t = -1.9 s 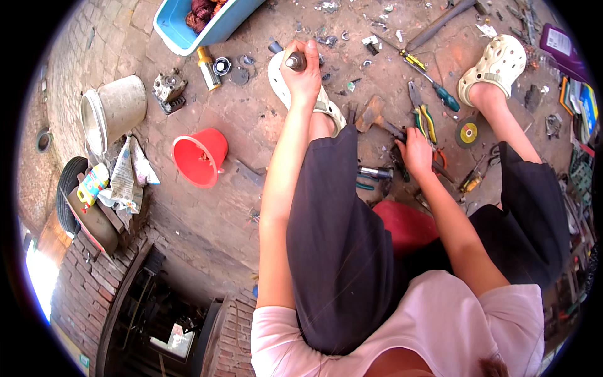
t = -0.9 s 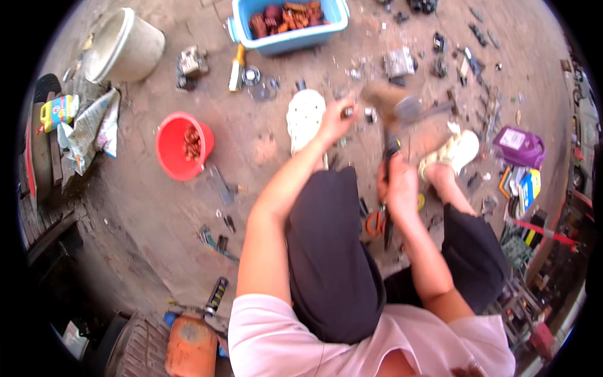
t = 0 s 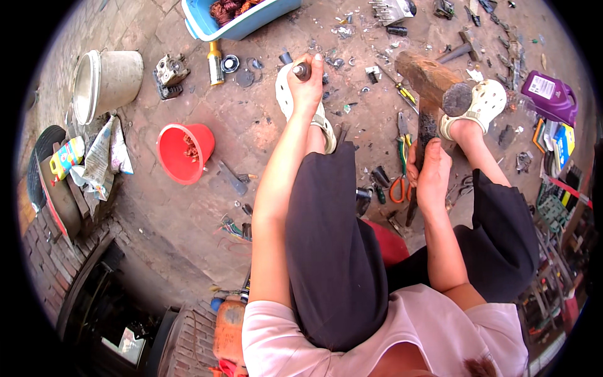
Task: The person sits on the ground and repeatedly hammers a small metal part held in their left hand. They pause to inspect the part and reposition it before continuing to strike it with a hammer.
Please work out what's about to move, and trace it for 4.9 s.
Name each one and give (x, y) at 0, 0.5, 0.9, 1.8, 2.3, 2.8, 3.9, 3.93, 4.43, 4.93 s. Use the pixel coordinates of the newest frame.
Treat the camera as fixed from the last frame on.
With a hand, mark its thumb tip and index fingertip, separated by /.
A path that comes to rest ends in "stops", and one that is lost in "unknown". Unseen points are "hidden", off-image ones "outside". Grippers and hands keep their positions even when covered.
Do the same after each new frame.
rusty hammer with dark handle: (429, 121) (516, 148) (410, 116) (437, 119) (426, 121) (427, 120) (537, 151) (557, 181) (548, 186) (474, 119)
dark-handled screwdriver with metal cap: (301, 71) (334, 67) (341, 74) (298, 58) (301, 65) (302, 61) (330, 64) (331, 65) (341, 73) (294, 71)
left hand: (320, 57)/(316, 73) (346, 59)/(340, 65) (352, 65)/(345, 69) (314, 51)/(309, 52) (324, 60)/(313, 58) (325, 56)/(312, 59) (347, 56)/(336, 68) (346, 56)/(336, 69) (351, 69)/(344, 75) (313, 60)/(308, 73)
right hand: (435, 137)/(415, 162) (507, 179)/(447, 164) (416, 137)/(398, 163) (442, 134)/(419, 155) (430, 129)/(414, 152) (430, 130)/(414, 153) (532, 183)/(474, 179) (555, 215)/(489, 191) (529, 227)/(462, 186) (470, 140)/(436, 153)

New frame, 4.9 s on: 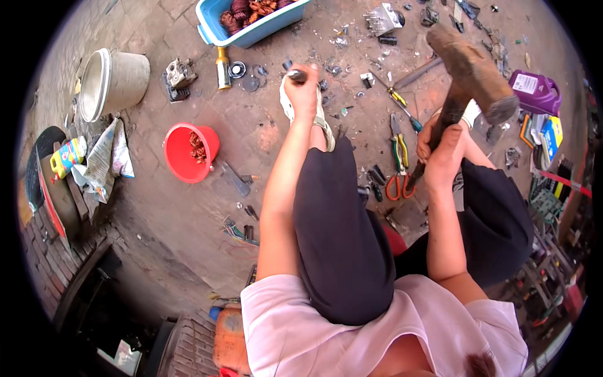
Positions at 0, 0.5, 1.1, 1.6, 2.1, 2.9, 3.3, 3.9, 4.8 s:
rusty hammer with dark handle: (456, 106) (419, 116) (411, 116) (404, 112) (405, 113) (397, 115) (395, 117) (396, 115) (508, 102)
dark-handled screwdriver with metal cap: (298, 75) (304, 78) (306, 69) (297, 55) (298, 68) (299, 65) (305, 67) (315, 70) (335, 77)
left hand: (315, 66)/(311, 77) (325, 66)/(315, 78) (328, 61)/(318, 67) (315, 46)/(305, 58) (315, 59)/(307, 71) (317, 55)/(309, 67) (325, 57)/(315, 69) (337, 64)/(324, 76) (345, 75)/(337, 81)
right hand: (454, 122)/(426, 138) (422, 129)/(410, 153) (412, 128)/(402, 152) (408, 124)/(400, 149) (409, 122)/(399, 147) (402, 126)/(395, 152) (401, 126)/(393, 153) (402, 126)/(395, 152) (480, 127)/(437, 129)

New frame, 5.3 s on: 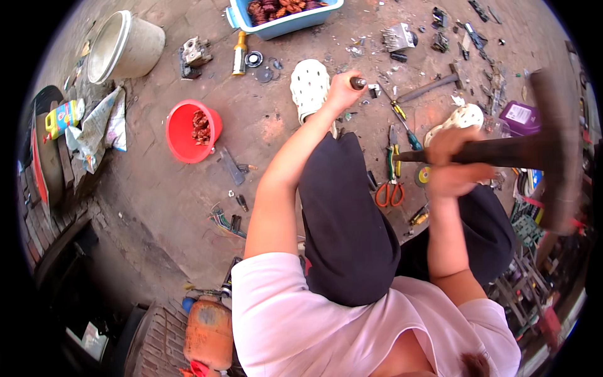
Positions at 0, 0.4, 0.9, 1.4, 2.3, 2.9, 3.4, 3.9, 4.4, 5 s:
rusty hammer with dark handle: (509, 152) (523, 147) (520, 163) (506, 155) (483, 109) (418, 136) (360, 155) hidden hidden (444, 305)
dark-handled screwdriver with metal cap: (358, 83) (356, 85) (356, 83) (361, 83) (355, 86) (313, 69) (318, 61) (274, 74) (278, 127) (278, 127)
small black cylindrical metal part: (340, 83) (340, 83) (340, 83) (340, 83) (340, 83) (340, 83) (340, 83) (345, 84) (340, 91) (494, 201)
left hand: (363, 83)/(357, 84) (363, 85)/(357, 85) (362, 84)/(355, 84) (365, 86)/(357, 85) (361, 88)/(353, 86) (327, 64)/(320, 73) (307, 47)/(301, 59) (268, 64)/(260, 79) (268, 112)/(257, 104) (444, 163)/(451, 120)
right hand: (491, 175)/(449, 147) (515, 169)/(470, 156) (515, 196)/(464, 156) (486, 155)/(447, 146) (483, 121)/(453, 137) (418, 144)/(402, 159) (361, 157)/(368, 166) (337, 94)/(340, 83) (335, 96)/(334, 87) (482, 148)/(468, 123)

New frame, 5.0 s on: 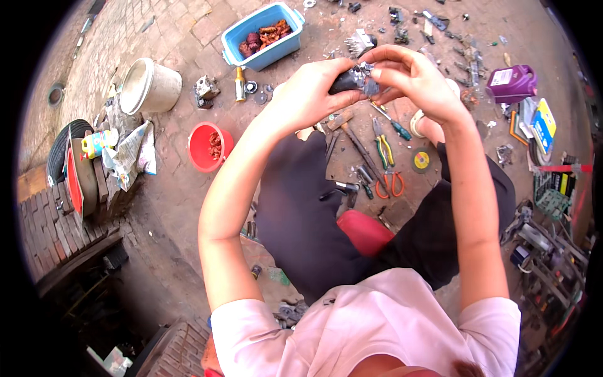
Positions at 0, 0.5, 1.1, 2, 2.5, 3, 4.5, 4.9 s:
small black cylindrical metal part: (351, 81) (400, 188) (420, 196) (398, 200) (401, 209) (365, 231) (400, 205) (404, 183)
torn metal end cap: (371, 87) (434, 127) (438, 150) (415, 157) (425, 168) (459, 185) hidden hidden
left hand: (361, 102)/(357, 70) (409, 184)/(399, 165) (426, 196)/(419, 177) (401, 200)/(403, 184) (407, 203)/(405, 188) (370, 241)/(362, 229) (397, 179)/(398, 161) (393, 160)/(396, 138)
right hand: (375, 72)/(364, 64) (455, 119)/(418, 121) (434, 165)/(431, 141) (426, 164)/(405, 147) (419, 191)/(410, 161) (442, 193)/(448, 183) (409, 195)/(412, 173) (415, 174)/(418, 153)

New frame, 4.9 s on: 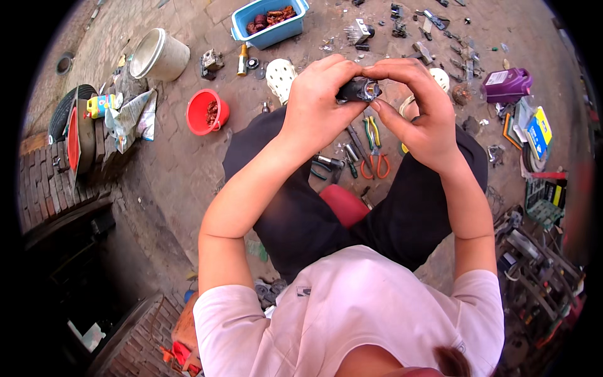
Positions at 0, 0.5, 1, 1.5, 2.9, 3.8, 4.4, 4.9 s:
small black cylindrical metal part: (358, 90) (358, 91) (370, 105) (372, 87) (331, 61) (316, 66) (328, 81) (336, 82)
green and yellow pliers: (371, 130) (371, 130) (371, 130) (371, 130) (371, 130) (370, 122) (379, 142) (370, 161)
left hand: (363, 100)/(364, 76) (362, 94)/(365, 77) (390, 131)/(394, 93) (395, 110)/(400, 85) (350, 68)/(342, 45) (325, 73)/(319, 59) (331, 91)/(339, 69) (337, 91)/(348, 72)
right hand: (379, 104)/(375, 75) (380, 105)/(386, 87) (384, 122)/(394, 88) (420, 157)/(426, 105) (292, 297)/(271, 277) (366, 131)/(375, 128) (366, 165)/(361, 151) (363, 186)/(355, 174)

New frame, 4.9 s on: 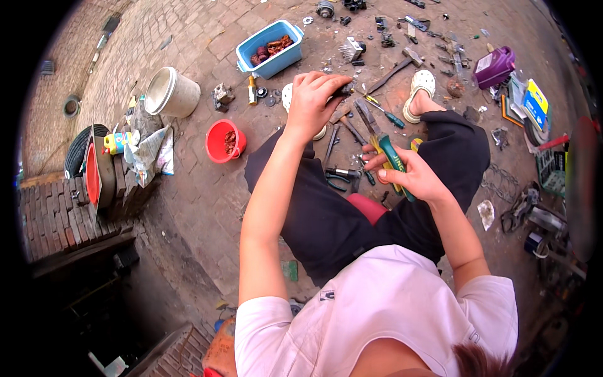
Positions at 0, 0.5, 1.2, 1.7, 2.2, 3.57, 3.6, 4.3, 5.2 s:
small black cylindrical metal part: (341, 90) (348, 94) (352, 130) (361, 142) (364, 129) (307, 79) (308, 80) (347, 97) (342, 89)
green and yellow pliers: (382, 146) (379, 139) (387, 176) (407, 177) (403, 165) (388, 141) (386, 141) (368, 155) (358, 162)
left hand: (343, 99)/(349, 80) (346, 99)/(353, 83) (349, 124)/(345, 121) (356, 136)/(359, 133) (361, 138)/(361, 126) (324, 82)/(310, 90) (325, 82)/(311, 89) (369, 99)/(352, 101) (363, 102)/(351, 109)
right hand: (380, 175)/(371, 166) (379, 166)/(371, 164) (392, 198)/(386, 206) (411, 200)/(407, 210) (410, 192)/(407, 192) (391, 153)/(380, 153) (389, 151)/(379, 151) (363, 167)/(365, 171) (377, 114)/(374, 105)

